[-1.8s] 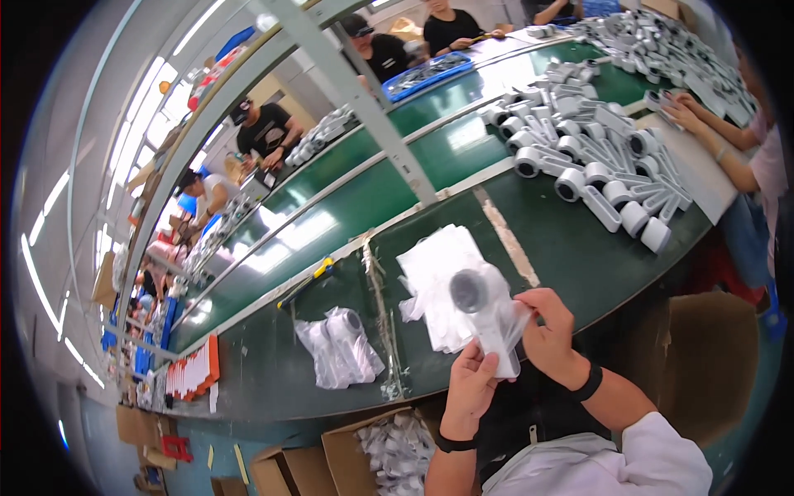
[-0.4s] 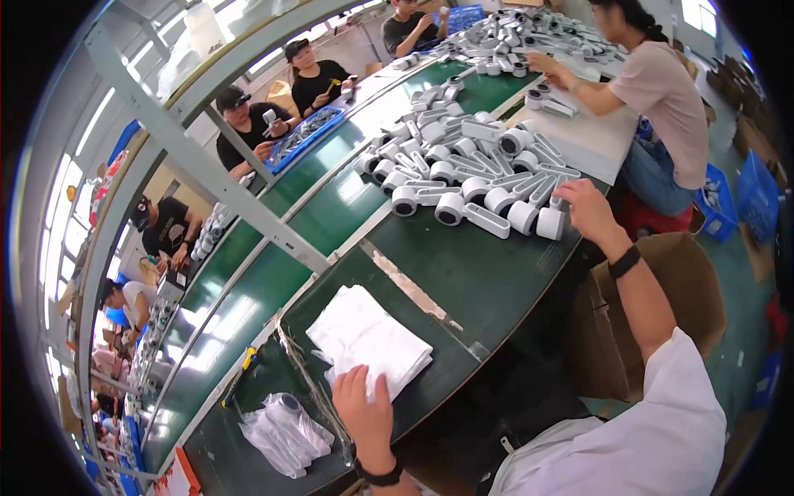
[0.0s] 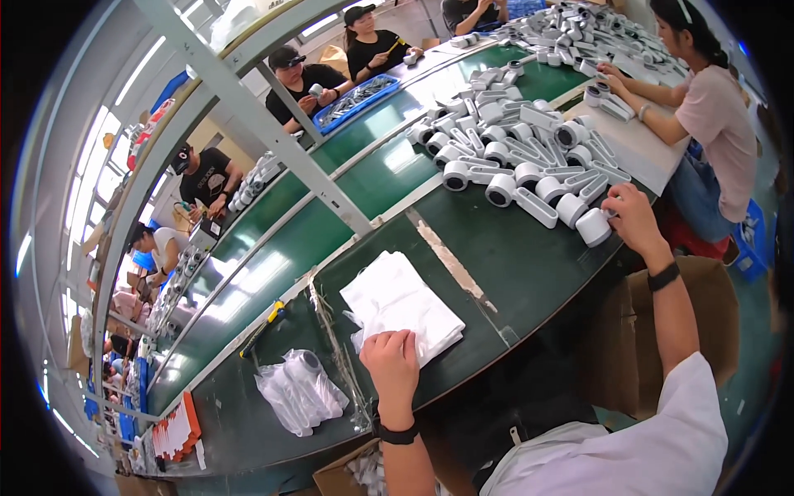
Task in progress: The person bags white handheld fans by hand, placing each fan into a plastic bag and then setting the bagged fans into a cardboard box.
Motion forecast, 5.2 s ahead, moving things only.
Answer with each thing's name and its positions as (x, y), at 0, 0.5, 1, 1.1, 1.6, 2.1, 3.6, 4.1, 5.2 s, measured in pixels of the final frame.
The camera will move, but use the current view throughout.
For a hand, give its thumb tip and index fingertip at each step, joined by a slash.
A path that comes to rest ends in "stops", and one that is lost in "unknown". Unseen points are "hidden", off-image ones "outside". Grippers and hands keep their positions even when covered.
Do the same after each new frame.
white handheld fan: (600, 221) (496, 321) (474, 309) (480, 303) (485, 315) (483, 370) (371, 365) (261, 428) (270, 414)
clear plastic bag: (399, 316) (414, 322) (420, 333) (427, 335) (436, 345) (447, 331) (383, 363) (262, 426) (270, 414)
left hand: (411, 335)/(407, 333) (430, 340)/(431, 335) (420, 346)/(425, 340) (407, 347)/(414, 338) (412, 340)/(414, 335) (438, 329)/(438, 327) (405, 394)/(397, 368) (280, 437)/(274, 438) (427, 341)/(419, 337)
right hand: (615, 222)/(608, 209) (492, 348)/(494, 313) (458, 344)/(465, 310) (462, 338)/(470, 306) (472, 345)/(481, 318) (504, 377)/(483, 318) (454, 360)/(453, 356) (464, 362)/(463, 358) (599, 206)/(588, 196)

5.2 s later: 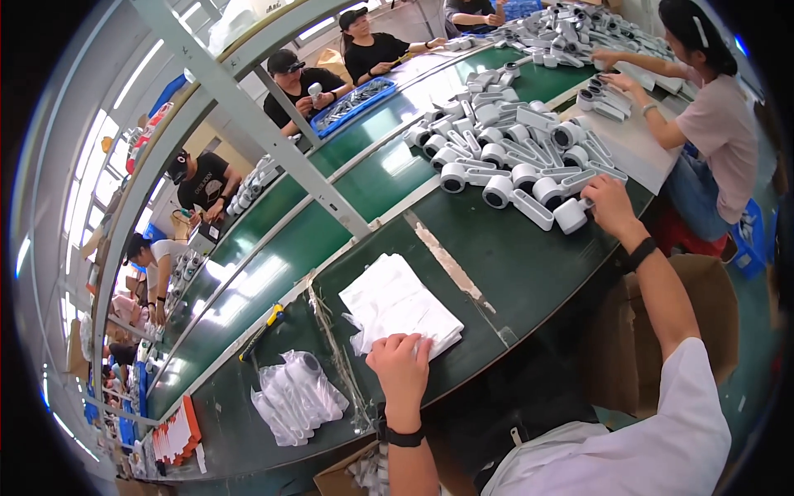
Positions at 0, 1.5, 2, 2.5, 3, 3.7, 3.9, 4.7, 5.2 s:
white handheld fan: (579, 211) (500, 317) (470, 354) (470, 319) (441, 352) (249, 450) (262, 426) hidden hidden
clear plastic bag: (402, 312) (438, 334) (434, 336) (469, 319) (446, 344) (251, 450) (263, 426) hidden hidden
left hand: (427, 342)/(419, 338) (431, 332)/(431, 329) (436, 340)/(433, 337) (505, 393)/(502, 386) (459, 373)/(453, 348) (277, 458)/(271, 457) (278, 442)/(276, 444) (306, 393)/(276, 398) (336, 391)/(291, 390)
right hand: (596, 206)/(586, 196) (507, 349)/(503, 306) (479, 358)/(463, 326) (473, 329)/(467, 297) (456, 360)/(451, 333) (470, 366)/(470, 361) (473, 357)/(473, 353) (519, 299)/(517, 296) (502, 309)/(503, 305)

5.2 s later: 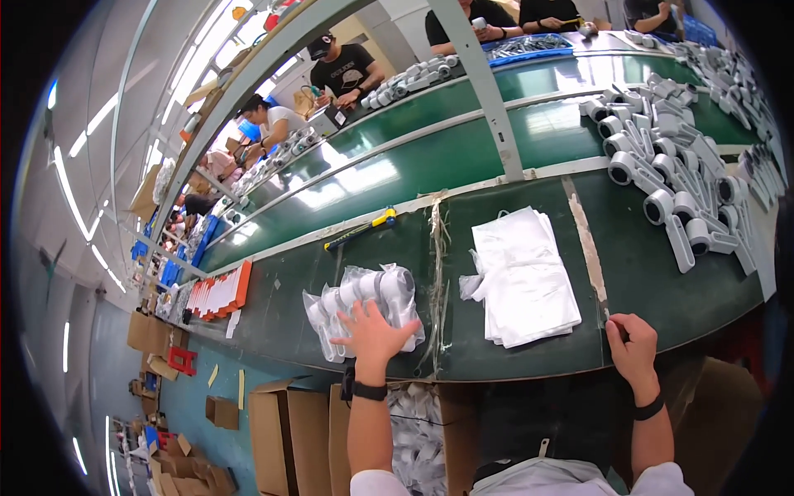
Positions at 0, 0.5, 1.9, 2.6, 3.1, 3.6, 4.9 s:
bunch of bagged white fans: (363, 310) (356, 308) (357, 310) (320, 416) (393, 478) (405, 492) hidden
left hand: (413, 321)/(367, 301) (382, 328)/(351, 311) (376, 329)/(354, 321) (343, 433)/(320, 434) (407, 485)/(395, 495) (413, 495)/(426, 493) (417, 337)/(415, 331)
right hand: (612, 323)/(614, 320) (612, 324)/(615, 321) (612, 322)/(615, 321) (622, 317)/(624, 316) (638, 306)/(640, 301) (653, 293)/(654, 287) (597, 483)/(598, 478)

